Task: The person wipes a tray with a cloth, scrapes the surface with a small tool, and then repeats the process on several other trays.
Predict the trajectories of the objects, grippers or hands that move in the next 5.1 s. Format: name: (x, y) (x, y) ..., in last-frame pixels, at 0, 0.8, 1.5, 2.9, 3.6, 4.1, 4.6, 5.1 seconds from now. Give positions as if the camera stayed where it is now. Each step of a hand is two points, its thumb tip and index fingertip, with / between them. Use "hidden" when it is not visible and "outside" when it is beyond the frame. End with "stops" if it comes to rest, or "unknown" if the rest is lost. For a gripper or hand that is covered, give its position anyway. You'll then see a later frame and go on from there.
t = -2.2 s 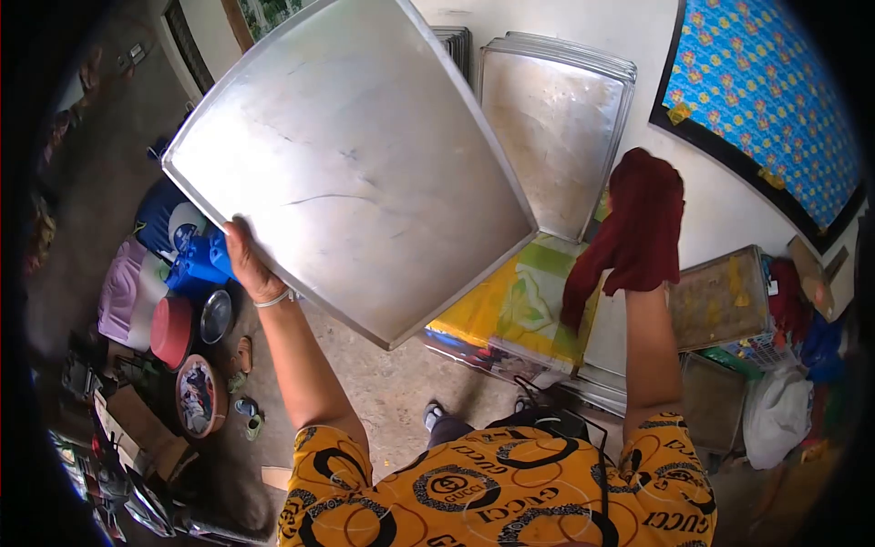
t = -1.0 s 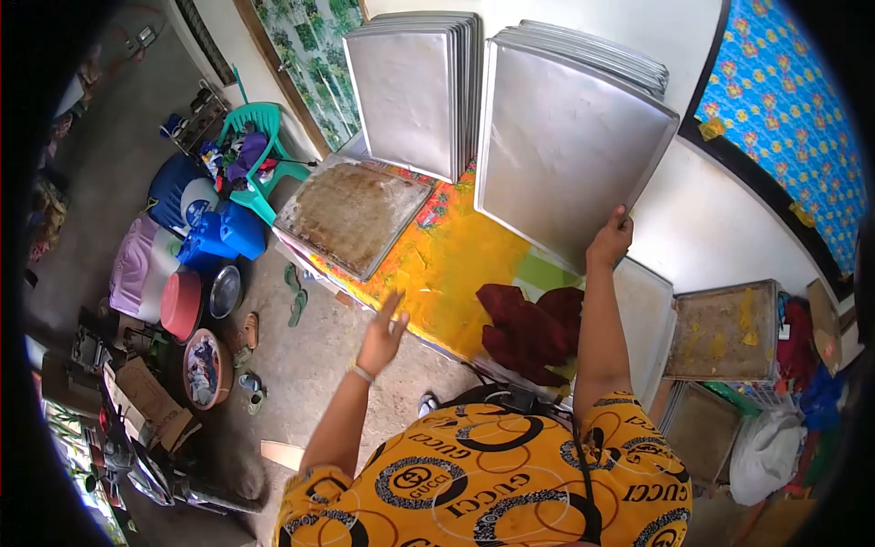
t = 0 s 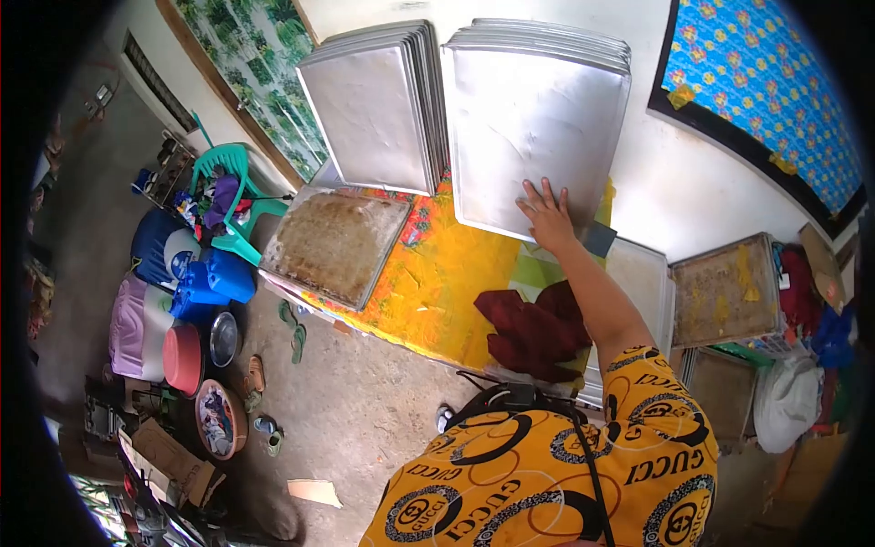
dark red cloth: (530, 332) (530, 332) (530, 332) (530, 332) (530, 332) (530, 329) (530, 325) (612, 310)
dull greenish-gray baking tray: (634, 298) (634, 298) (636, 304) (718, 399) (701, 392) (463, 354) (376, 417) (369, 417)
left hand: (409, 453)/(404, 458) (432, 436)/(421, 443) (458, 456)/(453, 452) (427, 449)/(417, 445) (459, 452)/(461, 433) (363, 495)/(397, 457) (347, 487)/(340, 472) (345, 484)/(339, 472)
right hand: (536, 219)/(518, 201) (629, 407)/(624, 412) (626, 362)/(619, 360) (756, 381)/(752, 396) (765, 458)/(758, 436) (624, 372)/(592, 355) (513, 365)/(534, 317) (616, 343)/(628, 331)

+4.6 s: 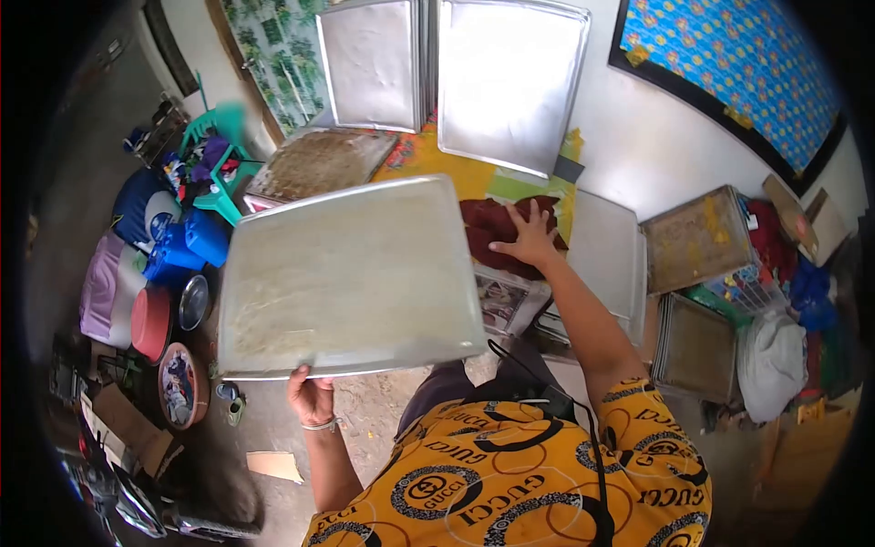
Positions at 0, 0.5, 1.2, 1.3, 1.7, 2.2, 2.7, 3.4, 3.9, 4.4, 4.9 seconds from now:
dark red cloth: (506, 235) (585, 232) (605, 273) stops
dull greenish-gray baking tray: (349, 280) (339, 290) (466, 245) (468, 244) stops
small dark flat scraper: (567, 170) (567, 170) (567, 170) (567, 170) (573, 173) (654, 190) (649, 238) (536, 310) (536, 281) (546, 298) (546, 275)
left hand: (302, 370)/(298, 351) (300, 369)/(297, 353) (431, 288)/(437, 273) (434, 286)/(443, 274) (437, 273)/(449, 268) (413, 398)/(424, 408) (410, 426)/(424, 432) (478, 302)/(493, 277) stops
right hand: (492, 247)/(510, 204) (591, 241)/(601, 231) (586, 188)/(593, 193) (576, 181)/(578, 190) (571, 178)/(578, 188) (663, 203)/(656, 202) (667, 240)/(660, 230) (542, 324)/(528, 304) (542, 293)/(530, 276) (551, 308)/(538, 292) (552, 288)/(539, 268)

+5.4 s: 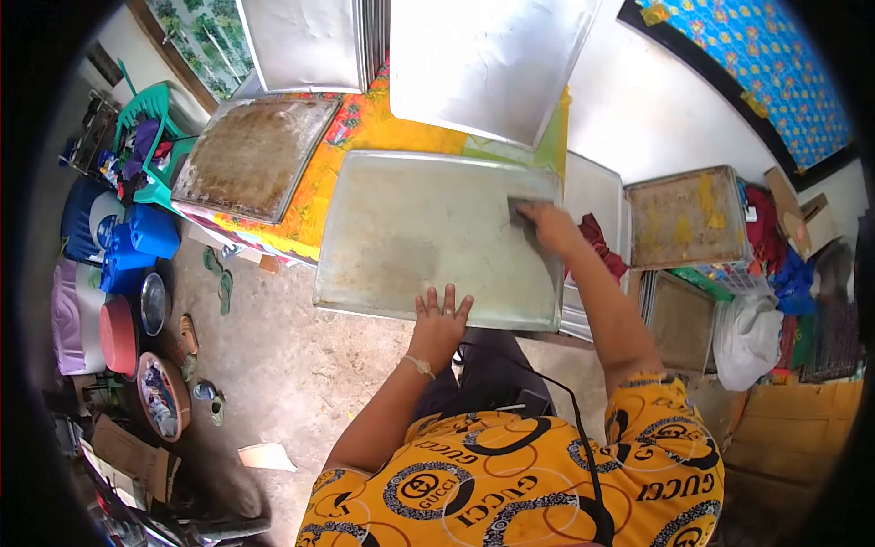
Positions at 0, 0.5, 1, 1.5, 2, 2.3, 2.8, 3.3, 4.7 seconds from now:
small dark flat scraper: (528, 212) (522, 208) (511, 204) (504, 317) (507, 291) (501, 226) (475, 228) (454, 203) (442, 220)
left hand: (456, 321)/(467, 296) (457, 321)/(467, 296) (460, 324)/(468, 296) (455, 322)/(466, 296) (457, 319)/(466, 295) (456, 323)/(468, 296) (458, 321)/(468, 298) (457, 321)/(466, 297) (439, 328)/(447, 292)
right hand: (535, 223)/(520, 206) (534, 212)/(515, 199) (519, 214)/(502, 200) (508, 330)/(493, 311) (512, 302)/(498, 283) (504, 245)/(494, 231) (482, 245)/(467, 229) (458, 220)/(448, 209) (445, 228)/(437, 217)

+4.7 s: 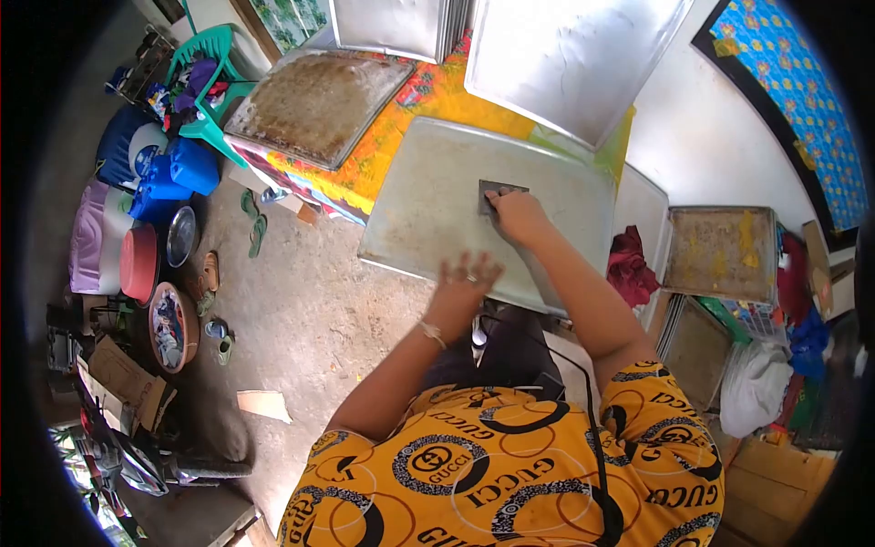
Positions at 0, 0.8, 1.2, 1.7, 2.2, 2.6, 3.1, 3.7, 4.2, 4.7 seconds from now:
dull greenish-gray baking tray: (489, 212) (489, 212) (489, 212) (489, 212) (489, 212) (502, 222) (509, 215) (514, 231) stops
small dark flat scraper: (500, 197) (463, 282) (454, 276) (491, 264) (571, 237) (580, 238) (630, 211) (437, 283) (445, 283) (529, 206)
left hand: (479, 300)/(494, 265) (407, 270)/(412, 246) (406, 271)/(411, 248) unknown
right hand: (502, 205)/(497, 193) (470, 274)/(472, 266) (460, 274)/(455, 259) (496, 274)/(494, 261) (564, 252)/(561, 239) (588, 250)/(576, 227) (627, 222)/(627, 211) (433, 287)/(433, 273) (448, 279)/(450, 267) (527, 215)/(527, 205)

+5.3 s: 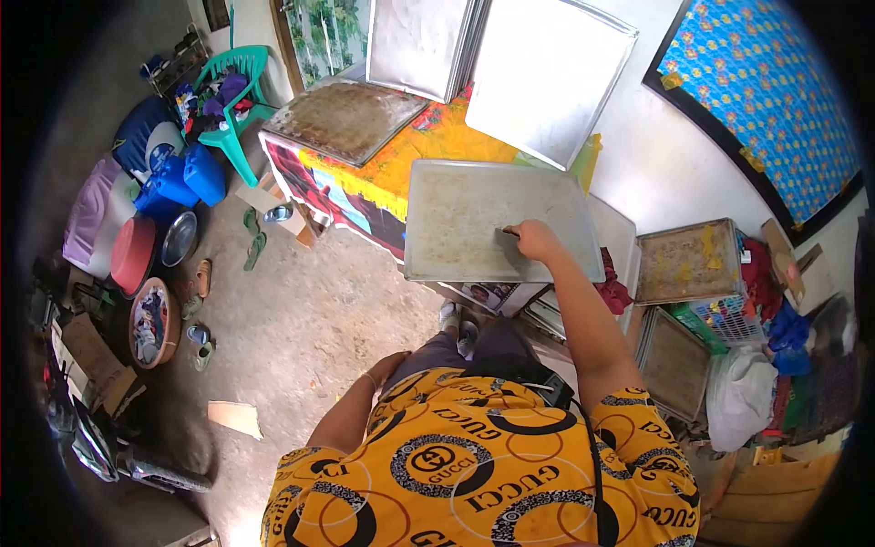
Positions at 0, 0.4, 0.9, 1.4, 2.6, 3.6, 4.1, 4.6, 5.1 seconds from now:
small dark flat scraper: (507, 238) (507, 238) (508, 237) (509, 260) (518, 293) (481, 287) (471, 255) (444, 273) (445, 232)
left hand: (409, 356)/(415, 360) (375, 424)/(368, 430) (401, 353)/(401, 360) (401, 265)/(412, 265) (427, 272)/(446, 272) (436, 265)/(465, 267) (428, 256)/(464, 264) (405, 257)/(430, 251) (408, 257)/(434, 251)
right hand: (520, 240)/(504, 233) (524, 241)/(504, 232) (524, 237)/(513, 234) (523, 265)/(507, 253) (529, 304)/(513, 293) (489, 293)/(476, 278) (474, 272)/(464, 255) (452, 275)/(440, 260) (445, 245)/(436, 232)

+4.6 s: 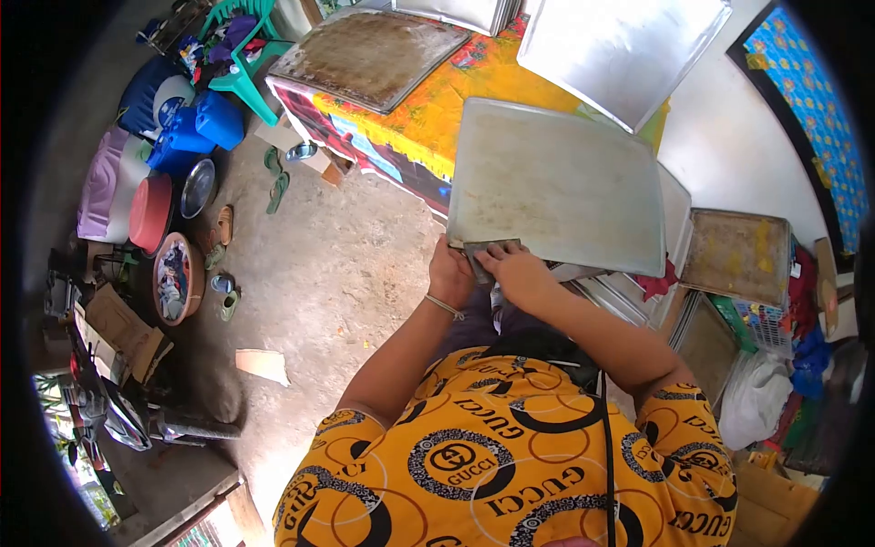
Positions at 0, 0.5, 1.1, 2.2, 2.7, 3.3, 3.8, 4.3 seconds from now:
small dark flat scraper: (489, 256) (492, 203) (488, 201) (495, 199) (493, 176) (503, 128) (515, 142) (575, 168)
left hand: (443, 233)/(473, 226) (446, 234)/(477, 226) (447, 229)/(474, 221) (456, 220)/(477, 217) (456, 212)/(463, 208) (464, 194)/(471, 187) (689, 312)/(716, 283) (690, 401)/(698, 384)
right hand: (499, 260)/(484, 239) (491, 221)/(481, 202) (487, 214)/(478, 196) (487, 212)/(487, 191) (487, 178)/(488, 166) (491, 131)/(494, 128) (513, 148)/(511, 142) (567, 185)/(564, 172)

